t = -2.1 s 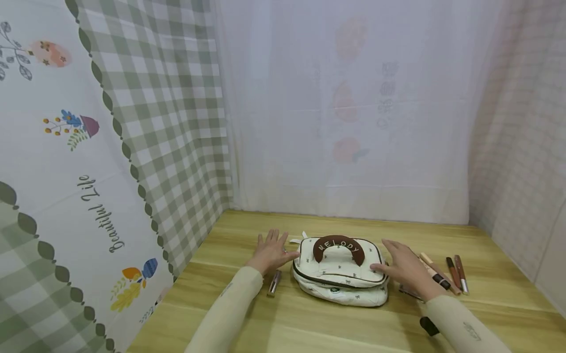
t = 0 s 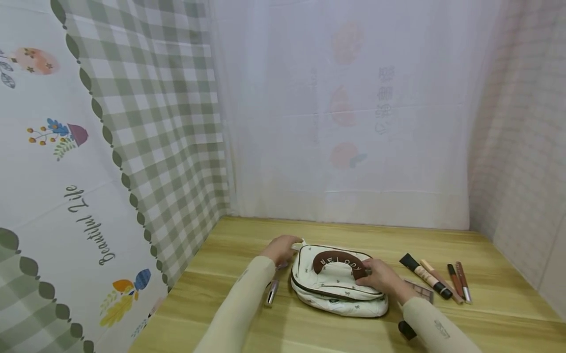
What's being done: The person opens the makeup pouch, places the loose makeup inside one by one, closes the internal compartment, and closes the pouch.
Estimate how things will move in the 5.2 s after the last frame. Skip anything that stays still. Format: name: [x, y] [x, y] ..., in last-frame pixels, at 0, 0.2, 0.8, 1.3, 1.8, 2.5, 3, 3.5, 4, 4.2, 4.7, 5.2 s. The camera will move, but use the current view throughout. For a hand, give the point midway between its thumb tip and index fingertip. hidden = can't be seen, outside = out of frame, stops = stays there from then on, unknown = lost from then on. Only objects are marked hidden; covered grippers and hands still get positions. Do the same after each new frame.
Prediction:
left hand: [305, 248] [308, 250] [309, 253] [305, 252] [307, 252] [297, 256] [290, 265] [292, 278] [308, 299] [321, 303] [351, 301] [337, 282]

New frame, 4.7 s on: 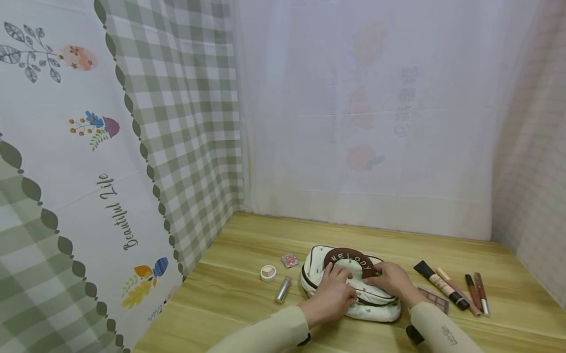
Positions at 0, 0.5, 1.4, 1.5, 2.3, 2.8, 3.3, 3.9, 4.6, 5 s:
left hand: [362, 303] [348, 283] [335, 270] [335, 270] [335, 273] stops
right hand: [372, 280] [372, 282] [377, 270] [377, 268] [359, 310] [354, 308] [362, 308] [395, 311] [420, 294] [419, 279]

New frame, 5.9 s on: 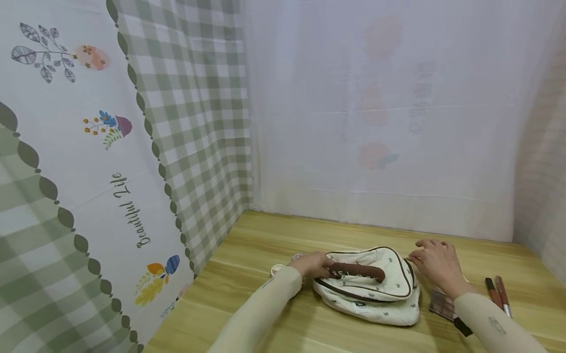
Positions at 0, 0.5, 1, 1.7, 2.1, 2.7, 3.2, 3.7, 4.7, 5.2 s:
left hand: [339, 277] [338, 278] [340, 276] [340, 280] [344, 271] [330, 263] [330, 289] [332, 282] [335, 244] [336, 229]
right hand: [418, 261] [405, 246] [396, 245] [391, 249] [396, 250] [401, 286] [403, 309] [406, 289] [415, 250] [411, 240]

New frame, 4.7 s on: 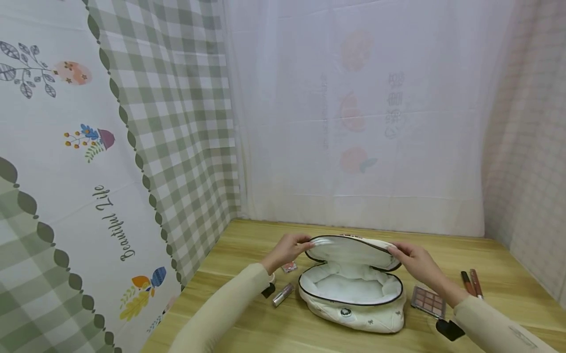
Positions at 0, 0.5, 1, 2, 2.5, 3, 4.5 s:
left hand: [321, 246] [321, 232] [319, 226] [324, 255] [326, 266] [325, 270] [328, 311]
right hand: [395, 248] [392, 238] [392, 233] [385, 253] [376, 271] [377, 275] [417, 254]

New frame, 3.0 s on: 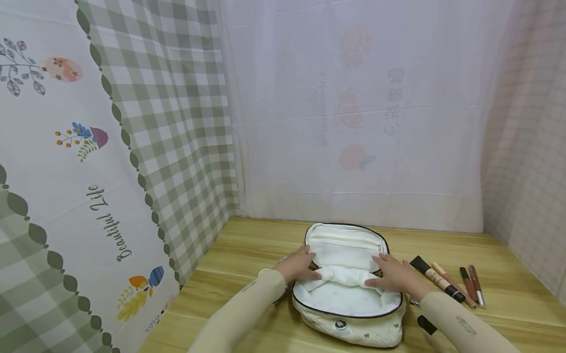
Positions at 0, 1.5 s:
left hand: [325, 268] [328, 309]
right hand: [376, 272] [417, 251]

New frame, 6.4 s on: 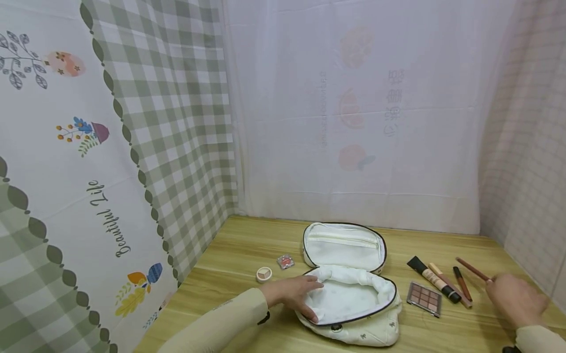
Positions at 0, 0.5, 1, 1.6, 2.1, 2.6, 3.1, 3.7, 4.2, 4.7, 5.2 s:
reddish-brown makeup pencil with silver cap: hidden [467, 266] [448, 263] [427, 257] [416, 255] [404, 254] [392, 256] [386, 261] [383, 260] [382, 261] [376, 258]
left hand: [326, 305] [326, 299] [326, 294] [323, 278] [315, 254] [309, 238] [312, 237] [312, 235] [316, 227] [324, 224] [326, 228]

